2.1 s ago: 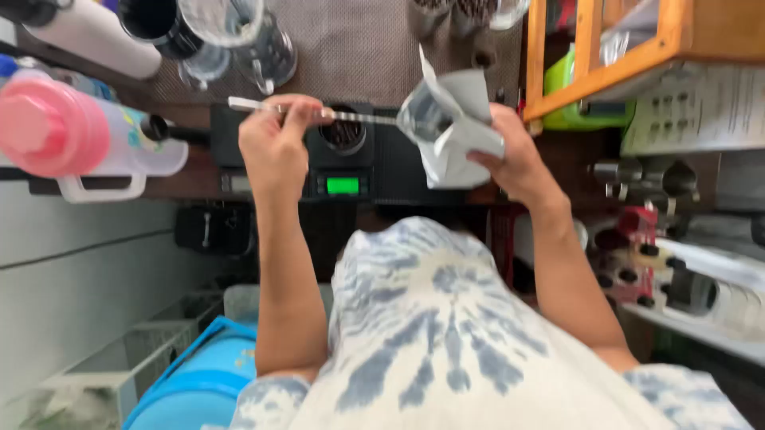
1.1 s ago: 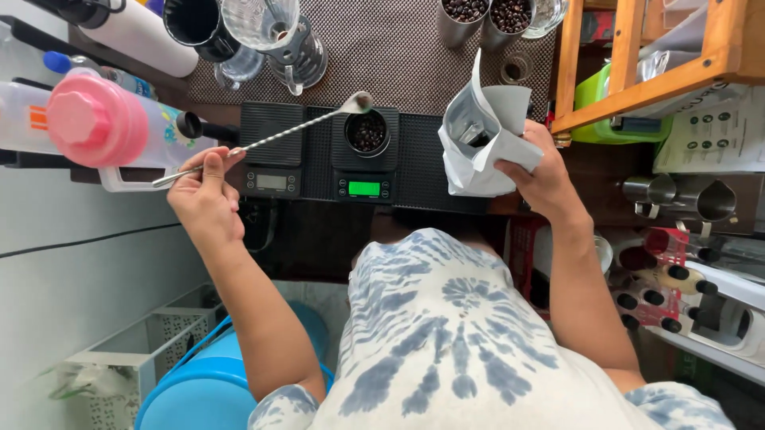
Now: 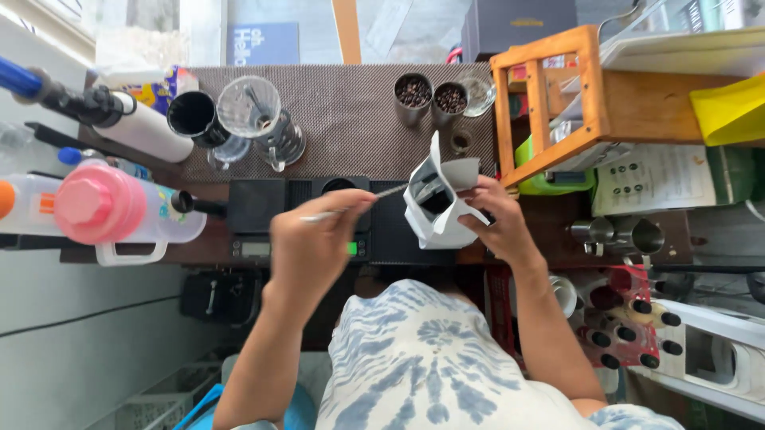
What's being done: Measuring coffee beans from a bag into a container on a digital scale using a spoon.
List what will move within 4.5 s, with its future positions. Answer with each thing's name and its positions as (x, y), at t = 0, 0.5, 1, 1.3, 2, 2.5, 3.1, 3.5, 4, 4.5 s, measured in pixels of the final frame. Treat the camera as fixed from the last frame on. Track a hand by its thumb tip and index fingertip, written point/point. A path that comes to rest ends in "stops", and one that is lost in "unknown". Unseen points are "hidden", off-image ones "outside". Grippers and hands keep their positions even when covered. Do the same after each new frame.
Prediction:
long twisted metal bar spoon: (373, 197) (421, 175) (416, 177) (412, 178) (406, 180) (367, 181) (345, 189) (337, 193) (262, 203) (260, 204)
left hand: (364, 202)/(368, 193) (430, 179)/(425, 181) (434, 208)/(432, 205) (432, 198)/(430, 196) (408, 178)/(410, 177) (350, 168)/(357, 169) (302, 177)/(313, 182) (281, 187)/(293, 193) (213, 208)/(223, 211) (240, 200)/(242, 203)
right hand: (457, 220)/(467, 208) (463, 212)/(464, 193) (470, 219)/(462, 208) (465, 217)/(460, 204) (464, 210)/(463, 202) (463, 209)/(464, 203) (460, 209)/(457, 187) (467, 208)/(463, 181) stops

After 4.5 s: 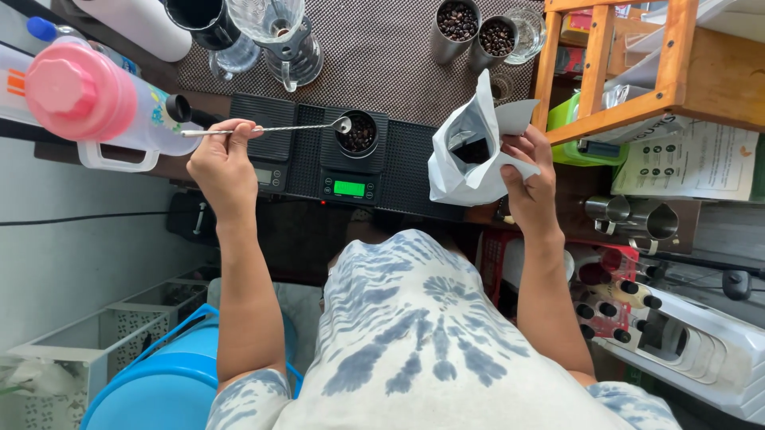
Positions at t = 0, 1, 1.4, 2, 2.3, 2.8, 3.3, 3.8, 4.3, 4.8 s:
long twisted metal bar spoon: (268, 129) (367, 141) (446, 160) (476, 141) (456, 131) (418, 111) (377, 116) (369, 128) (313, 125) (279, 127)
left hand: (245, 120)/(247, 124) (345, 135)/(347, 135) (452, 159)/(464, 152) (471, 159)/(476, 147) (477, 136)/(477, 134) (419, 105)/(427, 108) (339, 94)/(351, 102) (297, 114)/(311, 124) (238, 132)/(252, 136) (253, 119)/(257, 122)
right hand: (505, 167)/(504, 136) (512, 172)/(518, 136) (486, 177)/(481, 166) (506, 168)/(497, 148) (503, 167)/(499, 161) (499, 161)/(499, 159) (508, 163)/(511, 143) (520, 162)/(511, 142) (518, 166)/(509, 136) (516, 170)/(500, 165)

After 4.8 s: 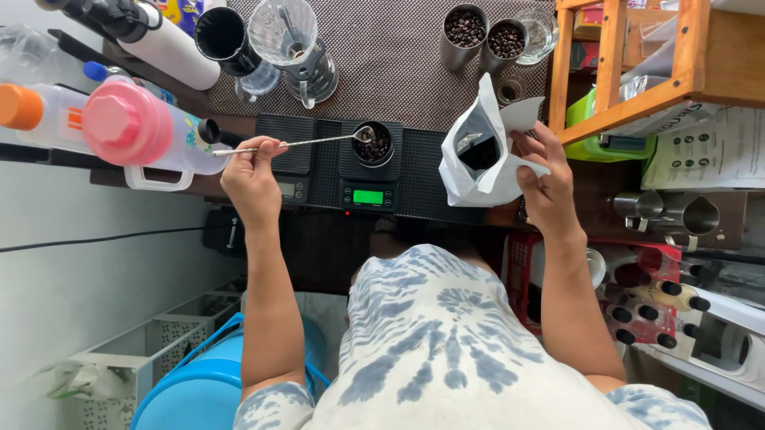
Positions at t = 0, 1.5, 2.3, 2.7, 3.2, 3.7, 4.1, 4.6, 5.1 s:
long twisted metal bar spoon: (293, 143) (479, 145) (450, 134) (402, 124) (384, 129) (378, 126) (309, 134) (291, 160) (282, 158)
left hand: (268, 137)/(273, 139) (472, 155)/(477, 152) (458, 137)/(463, 131) (372, 105)/(383, 110) (329, 109)/(340, 117) (305, 123)/(320, 128) (245, 145)/(259, 150) (249, 166)/(260, 168) (238, 165)/(249, 166)
right hand: (521, 170)/(507, 166) (508, 170)/(506, 165) (526, 165)/(511, 164) (525, 163)/(512, 163) (526, 163)/(518, 132) (520, 160)/(511, 131) (522, 158)/(511, 138) (515, 160)/(502, 137) (516, 161)/(518, 128)

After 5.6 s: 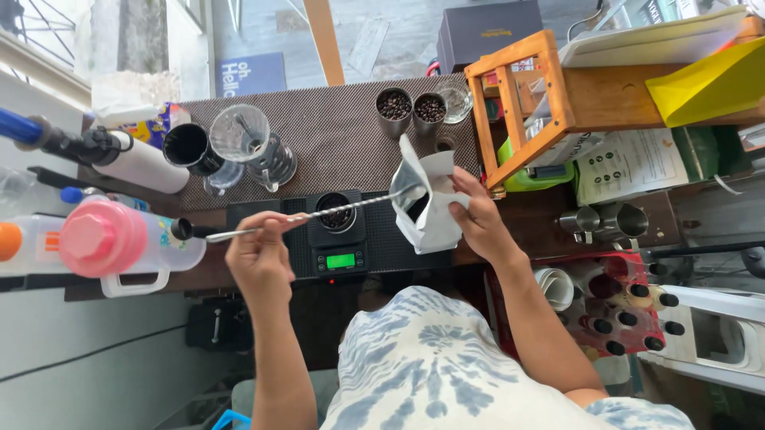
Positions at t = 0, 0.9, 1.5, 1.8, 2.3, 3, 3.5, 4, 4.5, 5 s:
long twisted metal bar spoon: (317, 214) (408, 199) (416, 195) (420, 196) (408, 187) (411, 203) (420, 211) (425, 194) (423, 189) (411, 186)
left hand: (268, 219)/(278, 221) (421, 201)/(419, 197) (420, 193)/(426, 192) (424, 201)/(417, 203) (412, 186)/(412, 182) (418, 203)/(418, 191) (422, 211)/(428, 201) (426, 194)/(421, 197) (425, 198)/(426, 197) (426, 194)/(428, 187)
right hand: (451, 205)/(450, 174) (461, 204)/(449, 191) (454, 214)/(445, 202) (453, 210)/(445, 203) (456, 211)/(450, 205) (468, 220)/(462, 212) (467, 215)/(462, 207) (460, 217)/(455, 207) stops

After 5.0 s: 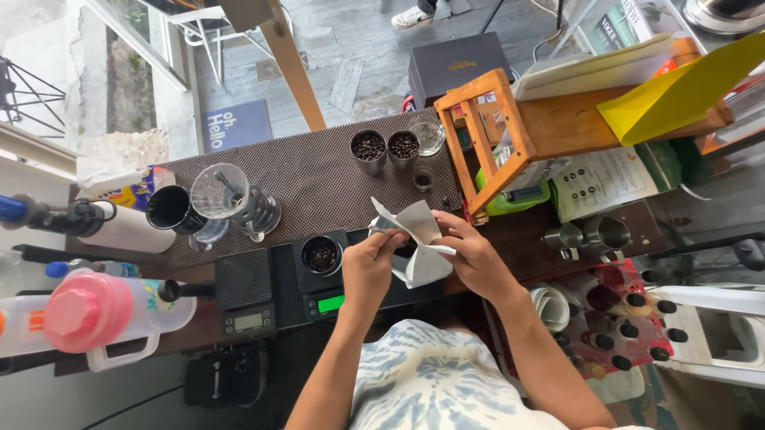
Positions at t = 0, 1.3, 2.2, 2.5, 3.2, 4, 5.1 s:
long twisted metal bar spoon: (385, 231) (320, 245) (406, 219) (421, 213) (401, 230) (382, 219) (313, 253)
white coffee bean bag: (415, 245) (410, 233) (424, 230) (428, 229) (407, 226) (415, 236) (406, 233)
left hand: (401, 236)/(402, 229) (265, 252)/(280, 249) (406, 225)/(397, 224) (407, 219)/(403, 223) (397, 231)/(395, 234) (396, 218)/(396, 217) (275, 259)/(288, 257)
right hand: (440, 250)/(430, 241) (444, 234)/(435, 219) (450, 246)/(441, 233) (449, 248)/(439, 236) (442, 239)/(425, 226) (441, 239)/(426, 229) (441, 232)/(432, 223)

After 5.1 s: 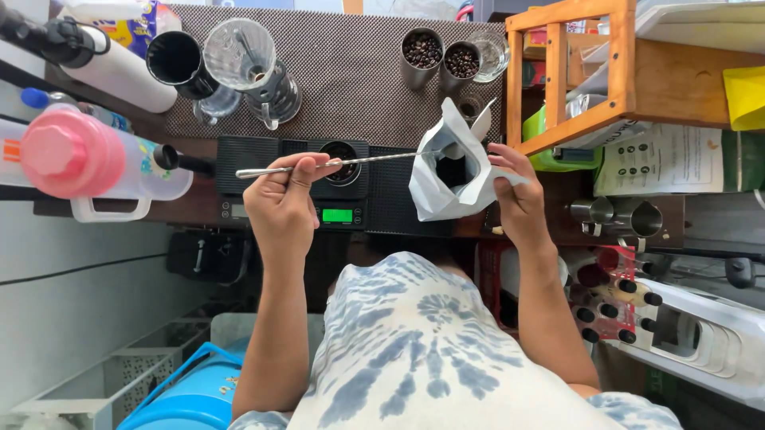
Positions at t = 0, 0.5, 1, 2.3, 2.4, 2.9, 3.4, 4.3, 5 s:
long twisted metal bar spoon: (353, 161) (427, 153) hidden (381, 156) (378, 157) (351, 162) (327, 160) (300, 177) (272, 178)
white coffee bean bag: (454, 167) (451, 165) (451, 175) (431, 171) (429, 172) (428, 173) (428, 171) (439, 160) (442, 161)
left hand: (308, 156)/(322, 157) (442, 156)/(433, 159) (426, 165)/(425, 166) (375, 145)/(380, 150) (371, 145)/(377, 151) (330, 149)/(339, 151) (297, 148)/(305, 149) (235, 191)/(253, 193) (252, 177)/(256, 178)
right hand: (498, 176)/(486, 163) (480, 184)/(480, 176) (476, 194)/(463, 172) (445, 184)/(450, 165) (445, 184)/(450, 164) (446, 182)/(451, 163) (445, 180)/(449, 160) (453, 170)/(460, 154) (456, 173)/(463, 160)

